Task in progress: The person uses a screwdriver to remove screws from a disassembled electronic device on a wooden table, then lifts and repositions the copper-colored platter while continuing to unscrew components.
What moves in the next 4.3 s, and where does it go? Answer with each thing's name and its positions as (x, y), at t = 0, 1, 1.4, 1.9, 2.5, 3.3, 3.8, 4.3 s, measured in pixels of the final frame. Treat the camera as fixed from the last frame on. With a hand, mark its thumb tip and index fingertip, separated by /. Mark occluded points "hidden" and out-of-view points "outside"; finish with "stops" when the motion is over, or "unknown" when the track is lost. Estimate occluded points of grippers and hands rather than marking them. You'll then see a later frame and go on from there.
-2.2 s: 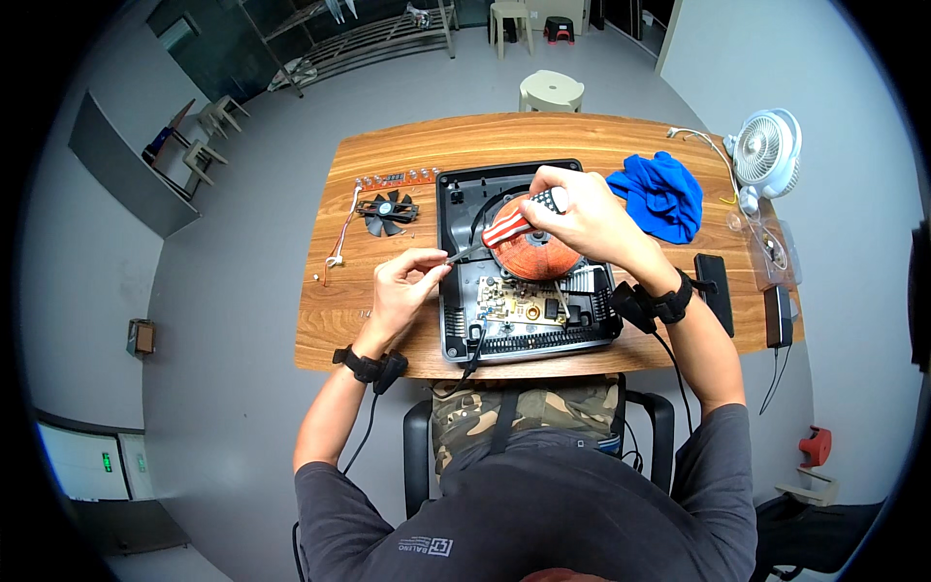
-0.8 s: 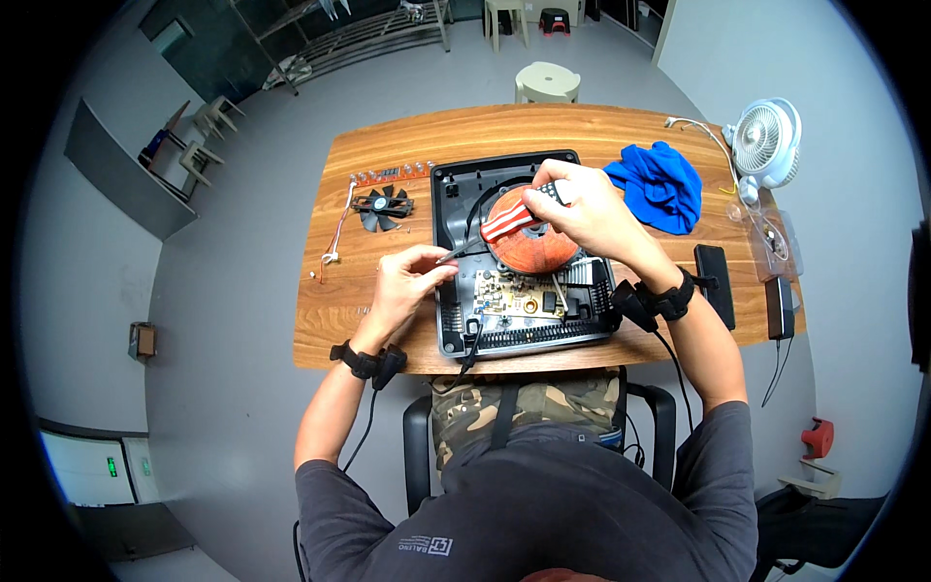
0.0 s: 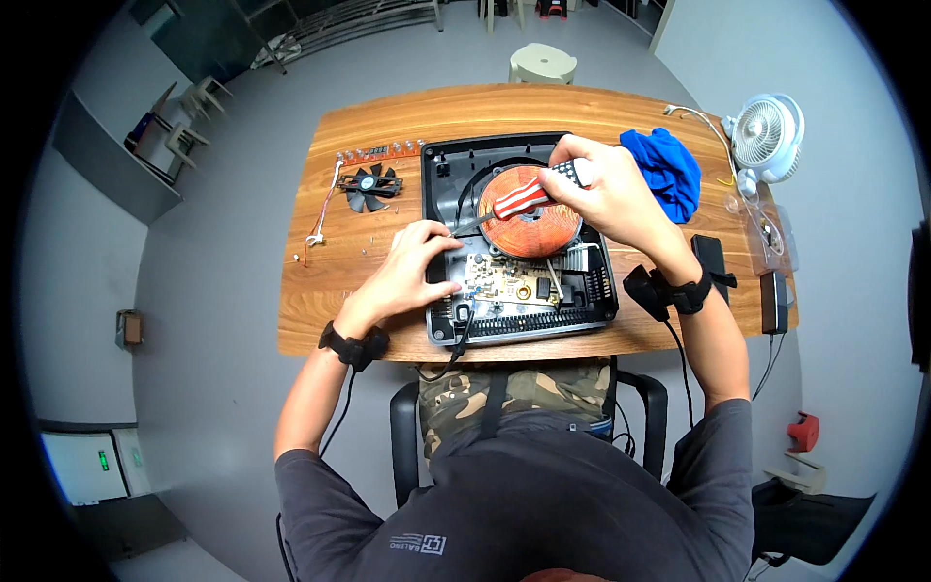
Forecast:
screwdriver with stars-and-stripes handle: (521, 199) (523, 205) (533, 201) (548, 198) (608, 190) (639, 192) stops
beige main circuit board: (515, 281) (510, 280) (511, 281) (520, 284) (527, 284) (552, 295) (563, 284) (559, 273)
small metal screw: (449, 236) (454, 240) (457, 235) (479, 227) (534, 206) (568, 202) stops
left hand: (455, 287)/(456, 244) (461, 299)/(468, 253) (460, 298)/(468, 254) (488, 273)/(476, 259) (498, 255)/(488, 244) (540, 307)/(571, 293) (548, 290)/(561, 285) (543, 285)/(562, 276)
right hand: (538, 178)/(556, 180) (539, 184)/(558, 186) (550, 180)/(572, 179) (567, 179)/(588, 177) (628, 174)/(644, 176) (661, 178)/(672, 183) stops

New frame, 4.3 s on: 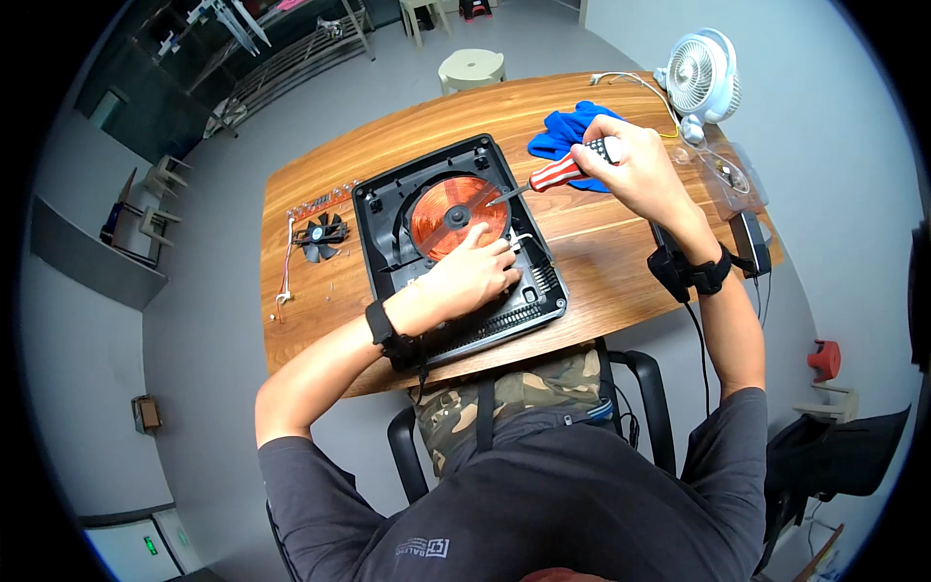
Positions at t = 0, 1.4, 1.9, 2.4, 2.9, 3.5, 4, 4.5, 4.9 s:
screwdriver with stars-and-stripes handle: (554, 173) (403, 254) (397, 257) (394, 256) (388, 268) hidden hidden hidden hidden
beige main circuit board: (500, 276) (455, 289) stops
left hand: (497, 290)/(513, 277) (425, 327)/(418, 282) (430, 324)/(419, 281) (430, 325)/(421, 281) (431, 323)/(417, 280) (426, 324)/(414, 283) stops
right hand: (571, 153)/(589, 150) (395, 250)/(406, 220) (390, 256)/(403, 226) (384, 259)/(396, 226) (369, 261)/(397, 228) (361, 269)/(382, 238) (372, 256)/(396, 236) (367, 263)/(367, 228) (371, 262)/(386, 230)

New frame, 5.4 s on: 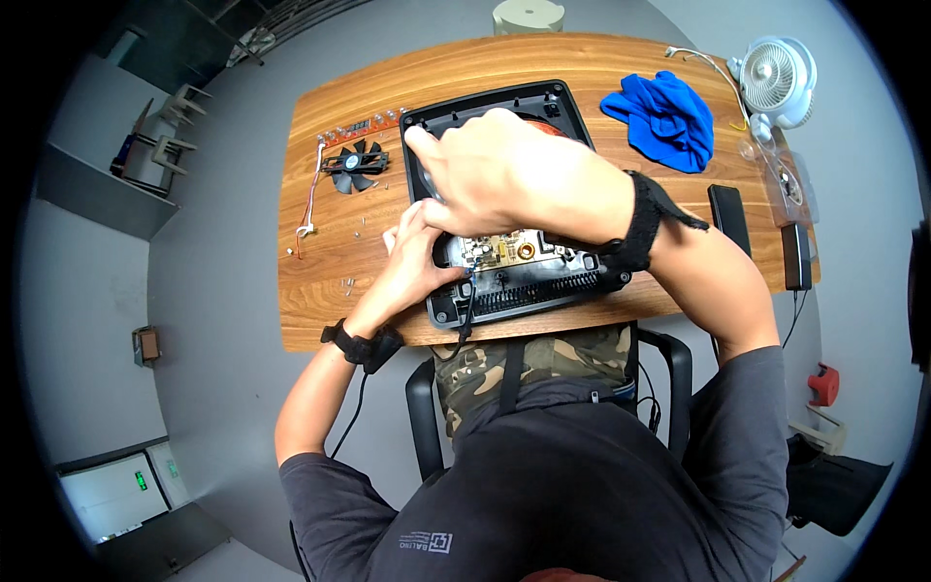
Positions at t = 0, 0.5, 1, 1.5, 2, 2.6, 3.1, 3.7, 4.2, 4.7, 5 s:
screwdriver with stars-and-stripes handle: hidden (446, 184) (443, 188) hidden hidden hidden (459, 207) (467, 195) (473, 184) (578, 236) (624, 241)
left hand: (460, 276)/(453, 225) (461, 274)/(455, 227) (462, 273)/(456, 226) (463, 272)/(455, 226) (462, 274)/(454, 226) (461, 274)/(455, 227) (461, 274)/(454, 221) (461, 271)/(452, 224) (424, 207)/(427, 186) (538, 223)/(531, 216) (575, 214)/(582, 195)
right hand: (426, 201)/(444, 154) (435, 184)/(445, 149) (430, 192)/(467, 169) (438, 195)/(459, 166) (435, 200)/(450, 169) (434, 213)/(466, 181) (459, 216)/(476, 188) (459, 221)/(474, 201) (479, 190)/(501, 171) (594, 262)/(598, 242) (621, 269)/(627, 259)

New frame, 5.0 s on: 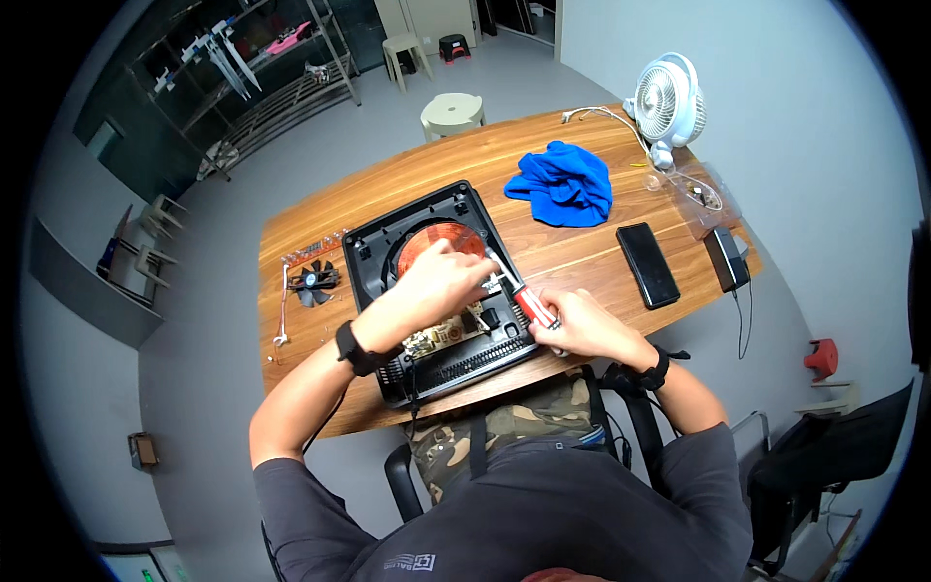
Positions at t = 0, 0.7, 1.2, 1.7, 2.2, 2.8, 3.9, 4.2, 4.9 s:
screwdriver with stars-and-stripes handle: (532, 306) (548, 281) (540, 282) (526, 298) stops
round copper coil platter: (442, 247) (438, 262) (439, 262) (442, 260) (443, 268) (450, 300) (445, 309) stops
left hand: (485, 294)/(488, 277) (399, 301)/(394, 286) (411, 290)/(403, 280) (415, 287)/(401, 276) (418, 300)/(397, 281) (430, 338)/(411, 337) (423, 353)/(399, 356) (424, 355)/(396, 362) (426, 355)/(400, 365)
right hand: (534, 329)/(542, 320) (561, 292)/(573, 282) (556, 285)/(583, 282) (487, 232)/(496, 226) (483, 239)/(493, 235) (490, 267)/(501, 259) (488, 272)/(479, 261) (480, 271)/(472, 259) (483, 270)/(468, 254)

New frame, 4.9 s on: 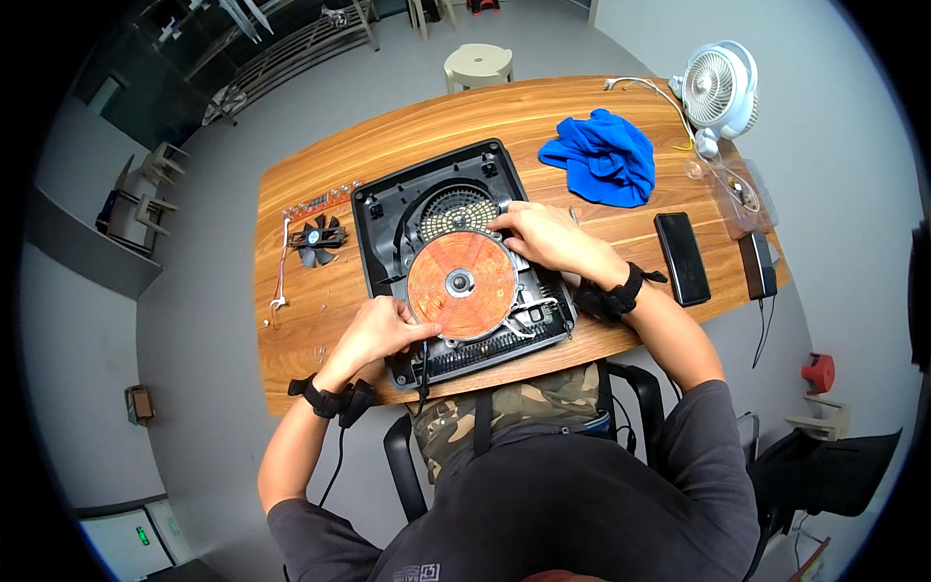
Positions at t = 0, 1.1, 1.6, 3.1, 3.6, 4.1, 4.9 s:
screwdriver with stars-and-stripes handle: (565, 291) (565, 291) (582, 269) (501, 296) (506, 293) (505, 292) (488, 291)
left hand: (438, 331)/(408, 339) (310, 309)/(305, 305) (329, 304)/(328, 296) (427, 285)/(432, 278) (431, 284)/(436, 284) (427, 285)/(432, 279) (442, 308)/(445, 294)
right hand: (508, 242)/(492, 222) (535, 251)/(542, 236) (593, 284)/(614, 272) (551, 297)/(547, 265) (553, 293)/(548, 266) (550, 295)/(545, 270) (539, 272)/(541, 249)

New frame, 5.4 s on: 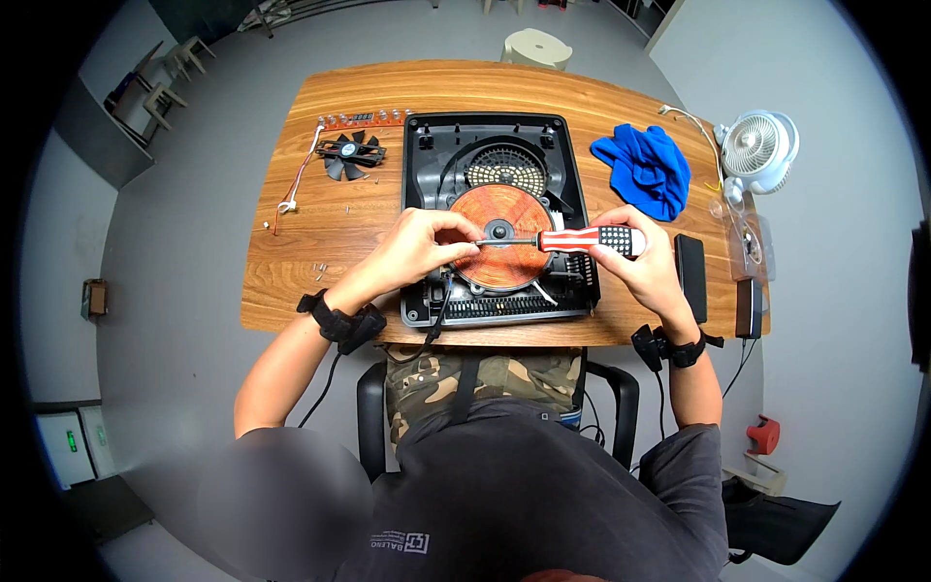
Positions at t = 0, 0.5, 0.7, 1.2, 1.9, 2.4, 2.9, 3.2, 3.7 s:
screwdriver with stars-and-stripes handle: (564, 240) (561, 244) (562, 242) (562, 244) (563, 249) (573, 249) (566, 272) (551, 267) (531, 266)
small metal screw: (477, 243) (473, 243) (470, 239) (470, 239) (472, 246) (483, 243) (486, 274) (479, 278) (477, 283)
left hand: (475, 251)/(476, 239) (476, 251)/(469, 240) (473, 248)/(467, 237) (470, 248)/(468, 238) (471, 253)/(468, 242) (464, 293)/(486, 237) (464, 297)/(493, 246) (467, 298)/(495, 246) (471, 300)/(495, 247)
right hand: (589, 250)/(594, 229) (586, 259)/(592, 234) (586, 258)/(592, 233) (586, 260)/(594, 233) (588, 264)/(592, 241) (596, 264)/(601, 241) (591, 291)/(599, 255) (574, 284)/(580, 244) (552, 280)/(556, 240)

